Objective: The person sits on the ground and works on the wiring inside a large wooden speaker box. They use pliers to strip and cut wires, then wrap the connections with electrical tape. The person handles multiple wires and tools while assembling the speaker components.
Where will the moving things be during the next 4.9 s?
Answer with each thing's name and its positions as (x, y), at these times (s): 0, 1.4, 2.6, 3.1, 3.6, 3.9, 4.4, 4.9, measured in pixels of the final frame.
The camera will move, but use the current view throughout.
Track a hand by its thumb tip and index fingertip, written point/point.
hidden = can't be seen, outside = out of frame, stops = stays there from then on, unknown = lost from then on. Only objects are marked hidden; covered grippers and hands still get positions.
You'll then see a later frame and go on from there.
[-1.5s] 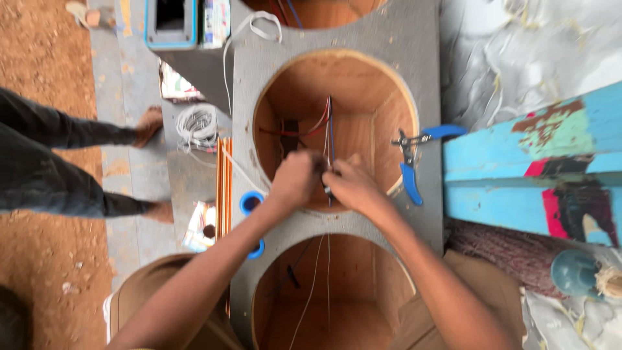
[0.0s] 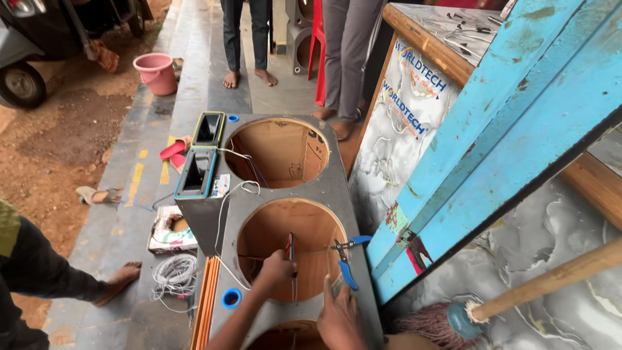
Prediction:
long white wire: (233, 275) (232, 298) (233, 303) (238, 305) (244, 304) (240, 305) (233, 303) (242, 299)
left hand: (296, 263)/(289, 263) (296, 281)/(297, 281) (292, 280)/(293, 276) (297, 283)/(291, 279) (298, 287)/(295, 275) (300, 290)/(295, 277) (297, 282)/(286, 277) (299, 284)/(281, 275)
right hand: (324, 309)/(328, 280) (300, 279)/(306, 269) (307, 281)/(318, 268) (302, 279)/(313, 260) (302, 283)/(319, 267) (302, 284)/(320, 267) (299, 280)/(317, 267) (295, 283)/(306, 273)

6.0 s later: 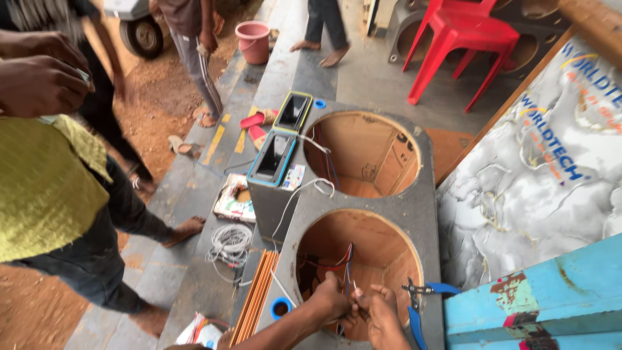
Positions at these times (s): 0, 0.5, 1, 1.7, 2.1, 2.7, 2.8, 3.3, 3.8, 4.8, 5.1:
long white wire: (283, 289) (281, 283) (287, 280) (287, 281) (289, 276) (286, 272) (286, 272) (332, 272) (343, 291) (277, 230) (281, 234)
left hand: (354, 300)/(344, 284) (348, 294)/(340, 268) (344, 299)/(349, 283) (343, 293)/(345, 284) (341, 291)/(342, 284) (342, 287)/(343, 281) (341, 287)/(342, 279) (320, 274)/(311, 271) (335, 288)/(323, 287) (275, 209)/(272, 218) (273, 207)/(265, 213)
right hand: (359, 293)/(373, 287) (358, 297)/(352, 286) (355, 302)/(351, 293) (354, 296)/(355, 285) (357, 297)/(358, 288) (352, 295)/(354, 290) (350, 296)/(355, 292) (363, 297)/(370, 274) (351, 302)/(355, 286) (323, 272)/(317, 272) (321, 264)/(317, 262)

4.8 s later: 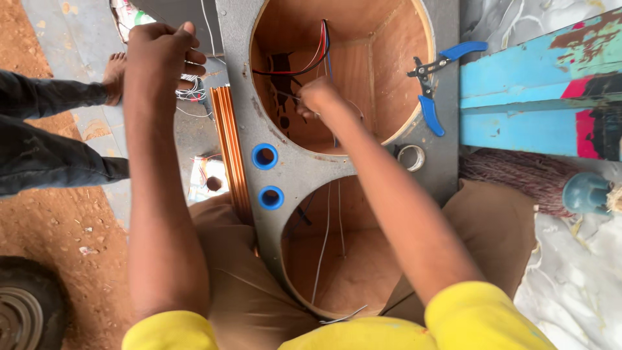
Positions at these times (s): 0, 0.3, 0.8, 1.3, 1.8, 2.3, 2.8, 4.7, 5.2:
blue-handled wire stripper pliers: (428, 75) (428, 75) (428, 75) (428, 75) (428, 75) (428, 75) (428, 75) (428, 75) (450, 82)
left hand: (189, 28)/(193, 45) (186, 25)/(181, 39) (197, 33)/(190, 51) (206, 35)/(200, 53) (237, 60)/(228, 55) (244, 55)/(236, 56) (245, 61)/(242, 63) unknown
right hand: (300, 94)/(294, 96) (296, 84)/(290, 83) (295, 88)/(291, 86) (284, 87)/(279, 86) (282, 95)/(278, 93) (278, 94)/(274, 92) (267, 85)/(270, 94) (347, 96)/(348, 98) (433, 106)/(463, 69)

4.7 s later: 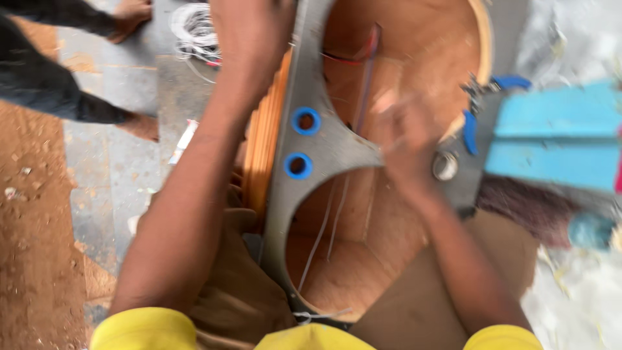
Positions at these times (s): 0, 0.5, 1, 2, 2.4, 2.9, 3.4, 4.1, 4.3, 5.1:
blue-handled wire stripper pliers: (476, 95) (488, 120) (587, 45) (541, 74) (525, 76) (509, 64) (505, 55) (513, 75) (559, 27) hidden
right hand: (401, 102)/(399, 104) (463, 135)/(503, 108) (560, 51)/(598, 28) (519, 78)/(552, 66) (499, 82)/(530, 75) (493, 71)/(516, 59) (488, 62)/(513, 46) (500, 85)/(519, 55) (524, 32)/(536, 15) outside

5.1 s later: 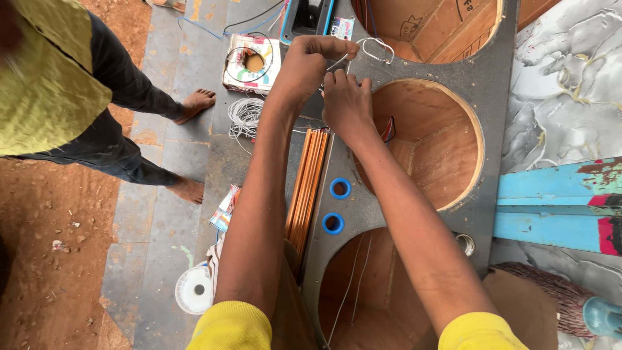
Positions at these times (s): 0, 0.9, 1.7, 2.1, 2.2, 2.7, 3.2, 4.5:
blue-handled wire stripper pliers: hidden (389, 167) (410, 164) (410, 163) (416, 159) (424, 156) (415, 162) (408, 160)
white wire with looped end: (340, 61) (372, 112) (399, 84) (398, 95) (404, 95) (400, 105) (406, 108) (408, 102)
left hand: (321, 70)/(352, 48) (361, 105)/(356, 80) (407, 120)/(418, 88) (412, 119)/(411, 89) (416, 123)/(407, 101) (421, 140)/(416, 141) (419, 134)/(415, 137) (420, 132)/(412, 134)
right hand: (327, 95)/(330, 86) (383, 150)/(374, 149) (396, 162)/(391, 165) (399, 161)/(398, 162) (402, 161)/(400, 162) (410, 156)/(409, 158) (407, 161)/(411, 155) (400, 161)/(405, 153)

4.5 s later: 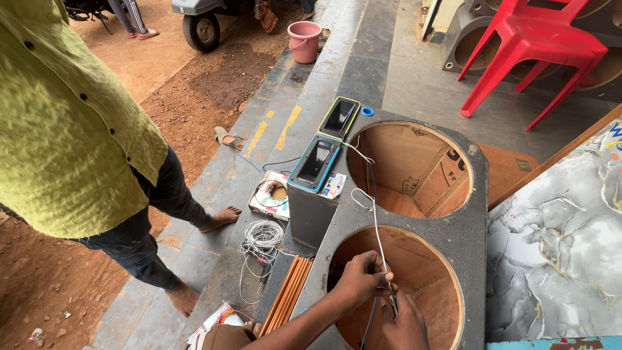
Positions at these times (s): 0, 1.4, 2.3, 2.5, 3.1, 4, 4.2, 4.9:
blue-handled wire stripper pliers: (393, 301) (408, 307) (412, 295) (407, 301) (395, 299) (393, 291) (395, 295) (390, 287)
left hand: (391, 273)/(385, 274) (388, 296)/(380, 282) (388, 307)/(388, 292) (390, 290)/(381, 287) (386, 277)/(379, 283) (390, 269)/(388, 273) (391, 275)/(389, 281) (389, 279)/(384, 284)
right hand: (384, 301)/(390, 294) (394, 298)/(394, 298) (402, 289)/(405, 288) (396, 293)/(392, 297) (379, 300)/(379, 304) (388, 294)/(393, 287) (390, 300)/(395, 293) (388, 299)/(393, 287)

